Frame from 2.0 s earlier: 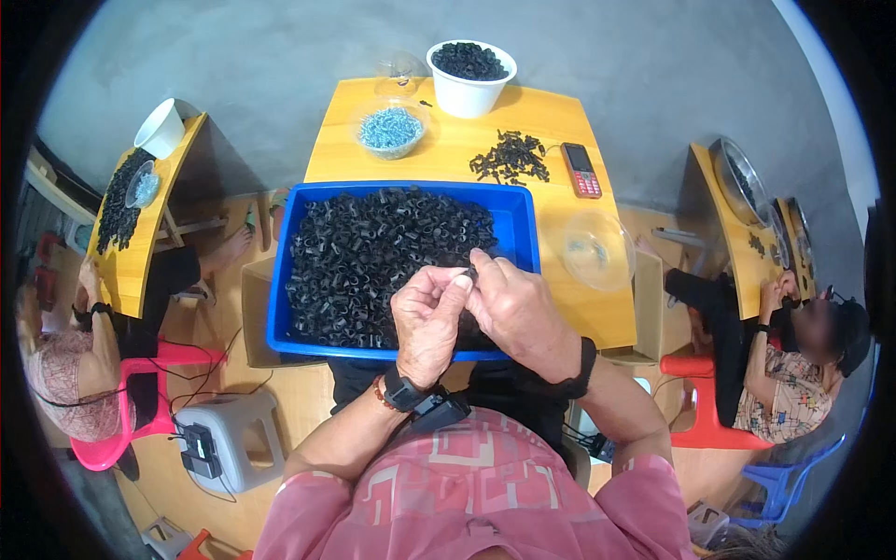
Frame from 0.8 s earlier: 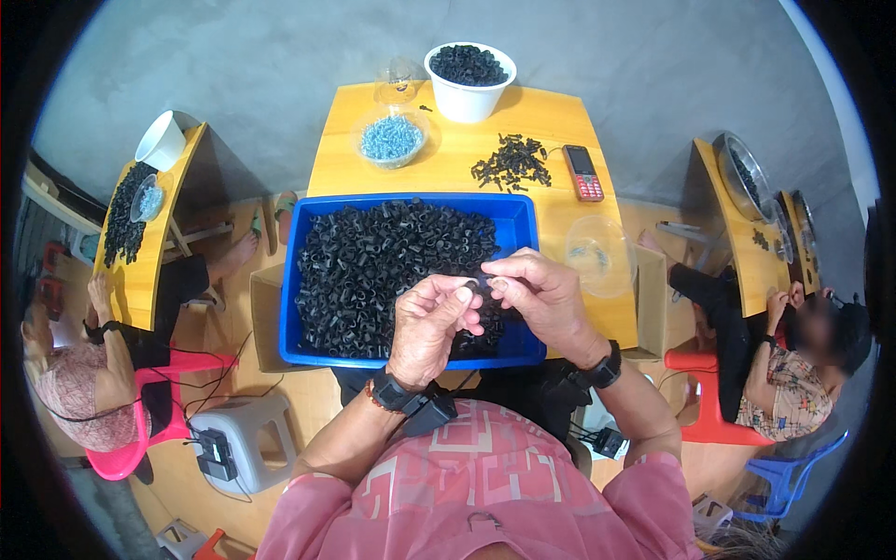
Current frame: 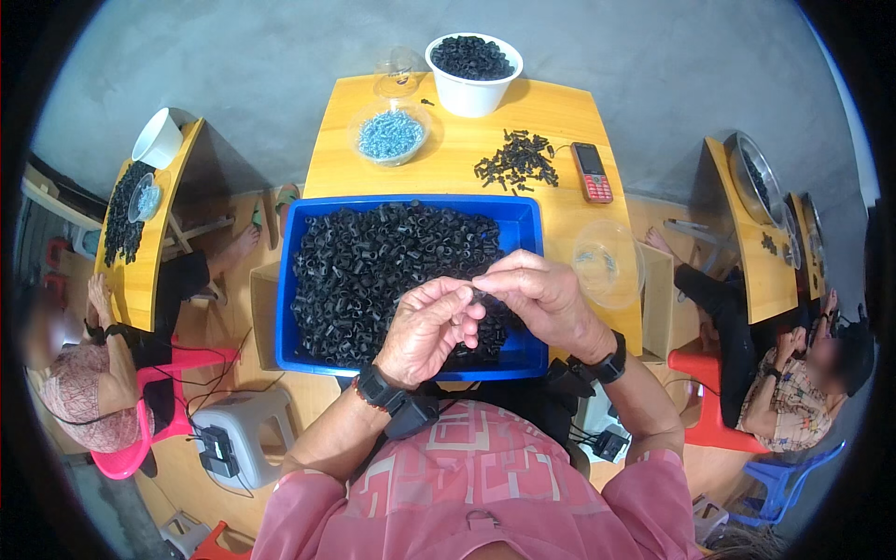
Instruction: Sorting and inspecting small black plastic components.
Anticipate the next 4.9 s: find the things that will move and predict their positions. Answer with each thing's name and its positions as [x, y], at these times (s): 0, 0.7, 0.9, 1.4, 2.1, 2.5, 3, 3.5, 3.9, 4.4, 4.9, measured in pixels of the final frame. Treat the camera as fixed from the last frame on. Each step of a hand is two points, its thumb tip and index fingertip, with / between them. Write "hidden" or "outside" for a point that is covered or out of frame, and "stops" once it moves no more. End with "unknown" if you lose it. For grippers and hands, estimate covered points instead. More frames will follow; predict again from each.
left hand: [461, 288]/[470, 291] [466, 291]/[478, 283] [467, 291]/[477, 285] [471, 289]/[475, 288] [480, 302]/[483, 299] [484, 306]/[484, 303] [486, 314]/[484, 309] [489, 318]/[488, 311] [476, 306]/[482, 303] [474, 303]/[481, 302] [464, 302]/[470, 292]
right hand: [501, 291]/[484, 282] [494, 295]/[478, 287] [494, 296]/[478, 285] [483, 321]/[489, 276] [486, 316]/[490, 281] [481, 317]/[486, 289] [486, 321]/[494, 299] [484, 323]/[496, 303] [479, 330]/[476, 273] [479, 302]/[464, 276] [496, 294]/[498, 282]

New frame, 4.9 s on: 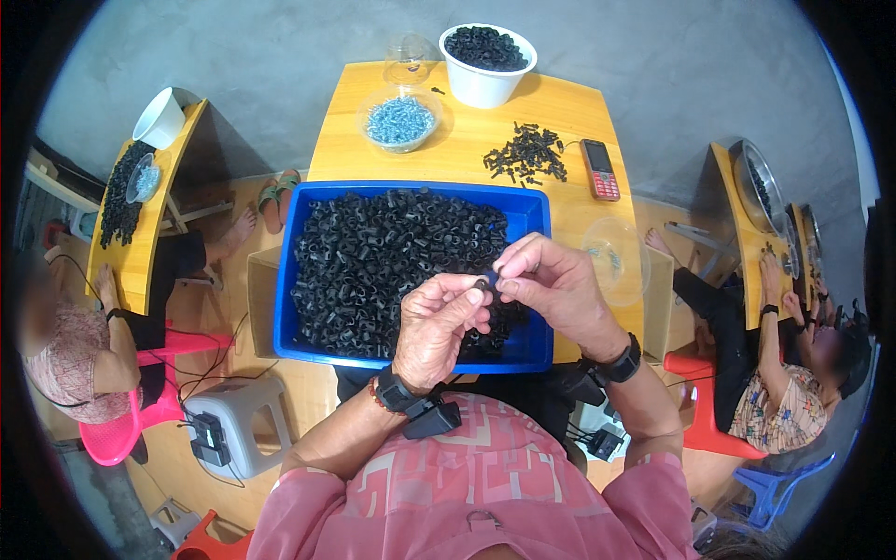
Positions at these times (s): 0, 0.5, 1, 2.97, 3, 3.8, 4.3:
small black plastic clip: [480, 284] [485, 287] [490, 285] [488, 299] [490, 297] [497, 295] hidden
left hand: [472, 292]/[478, 282] [473, 291]/[477, 284] [477, 293]/[479, 284] [480, 294]/[487, 297] [480, 293]/[486, 297] [493, 303]/[493, 307] [489, 305]/[490, 306]
right hand: [505, 285]/[508, 273] [496, 289]/[492, 277] [503, 288]/[493, 265] [484, 323]/[496, 292] [485, 321]/[497, 291] [489, 316]/[504, 292] [486, 319]/[502, 305]

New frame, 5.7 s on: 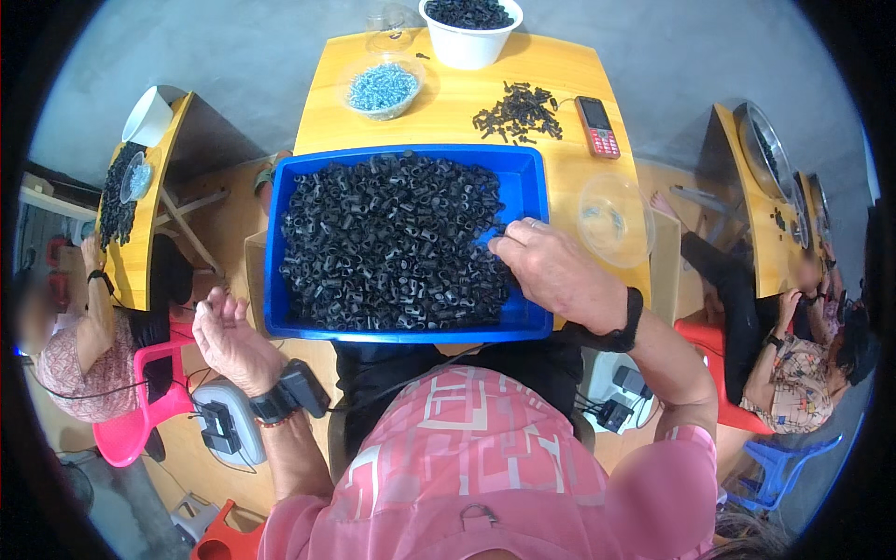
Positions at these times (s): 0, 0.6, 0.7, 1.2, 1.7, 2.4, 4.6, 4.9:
small black plastic clip: hidden hidden hidden hidden [486, 273] [500, 287] [492, 274] [489, 271]
left hand: [199, 309]/[207, 300] [266, 307]/[273, 303] [252, 299]/[258, 294] [178, 327]/[172, 320] [479, 286]/[473, 267] [501, 293]/[499, 281] [487, 281]/[490, 271] [485, 279]/[487, 267]
right hand: [516, 261]/[510, 259] [481, 263]/[488, 254] [487, 257]/[494, 248] [501, 262]/[492, 252] [504, 278]/[506, 266] [610, 213]/[609, 208] [510, 269]/[511, 263] [504, 268]/[505, 262]

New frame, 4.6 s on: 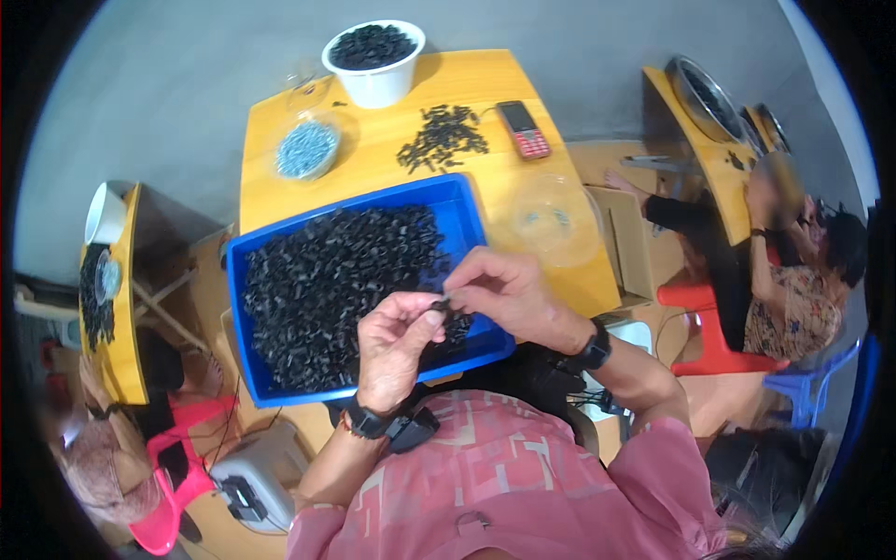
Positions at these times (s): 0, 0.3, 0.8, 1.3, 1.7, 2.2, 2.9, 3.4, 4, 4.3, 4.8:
small black plastic clip: [440, 305] [435, 303] [435, 305] [435, 307] [418, 297] [396, 295] [412, 294] stops
left hand: [436, 313]/[437, 302] [434, 311]/[433, 299] [436, 313]/[433, 301] [435, 313]/[433, 303] [417, 305]/[416, 293] [398, 301]/[395, 291] [410, 300]/[411, 286] [419, 302]/[419, 290] [421, 303]/[420, 293] [423, 304]/[421, 294] [416, 300]/[418, 295]
right hand: [454, 297]/[453, 291] [448, 297]/[447, 292] [449, 300]/[447, 297] [450, 309]/[440, 303] [464, 270]/[458, 265] [464, 288]/[463, 286] [437, 274]/[428, 274] [434, 279]/[431, 277] [436, 290]/[430, 283] [433, 292]/[430, 286] [429, 296]/[418, 283]

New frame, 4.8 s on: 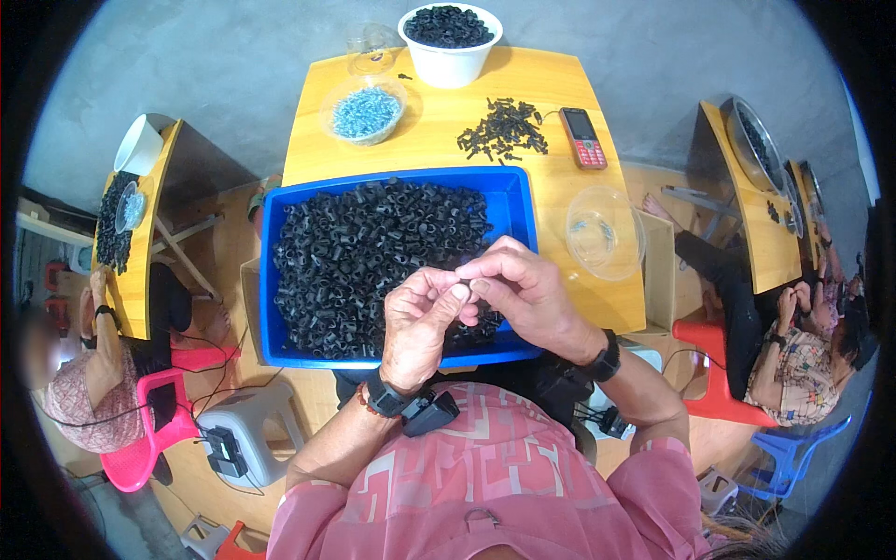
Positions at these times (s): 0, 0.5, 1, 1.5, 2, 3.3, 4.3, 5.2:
small black plastic clip: [463, 283] [468, 286] [471, 290] [410, 309] hidden hidden hidden hidden
small black plastic clip: hidden hidden hidden hidden hidden [471, 275] [473, 295] [463, 302]
left hand: [461, 288]/[464, 283] [469, 292]/[472, 289] [475, 298]/[477, 298] [411, 324]/[405, 313] [208, 342]/[219, 335] [184, 348]/[185, 336] [470, 303]/[465, 278] [466, 306]/[464, 290]
right hand: [476, 286]/[469, 270] [471, 307]/[488, 291] [467, 307]/[487, 295] [520, 252]/[523, 229] [487, 309]/[489, 301] [481, 280]/[473, 271] [510, 286]/[506, 278] [586, 235]/[586, 230]

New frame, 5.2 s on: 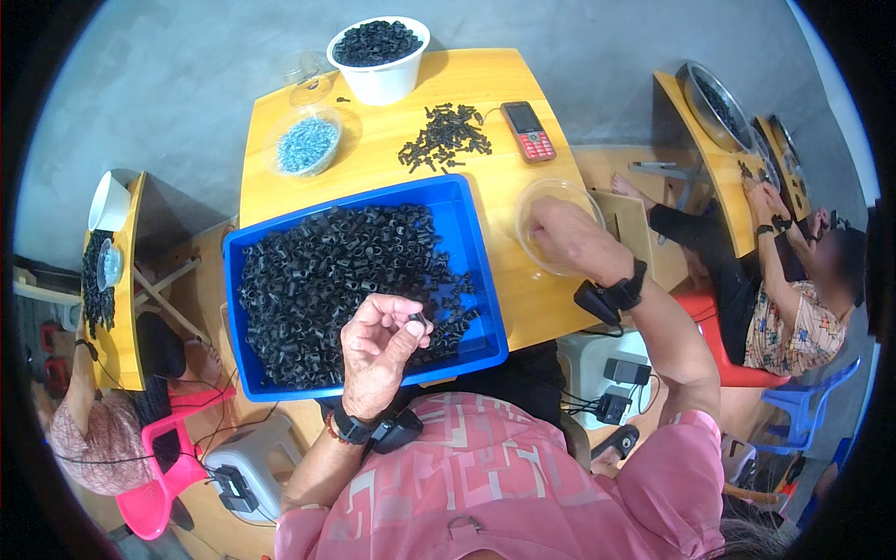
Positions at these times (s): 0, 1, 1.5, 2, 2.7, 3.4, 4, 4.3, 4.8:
small black plastic clip: [417, 319] [418, 318] [408, 309] [411, 312] [402, 315] [367, 306] [389, 304] [402, 304] [401, 301]
left hand: [420, 324]/[417, 308] [414, 319]/[413, 306] [402, 314]/[400, 301] [412, 318]/[403, 312] [405, 320]/[395, 312] [362, 315]/[364, 303] [387, 310]/[388, 298] [400, 313]/[402, 303] [402, 310]/[402, 299]
right hand: [542, 230]/[542, 225] [523, 233]/[511, 216] [435, 308]/[429, 299] [430, 320]/[405, 294] [423, 316]/[397, 300] [462, 310]/[456, 302] [447, 301]/[448, 294] [422, 288]/[419, 277] [415, 296]/[408, 285]

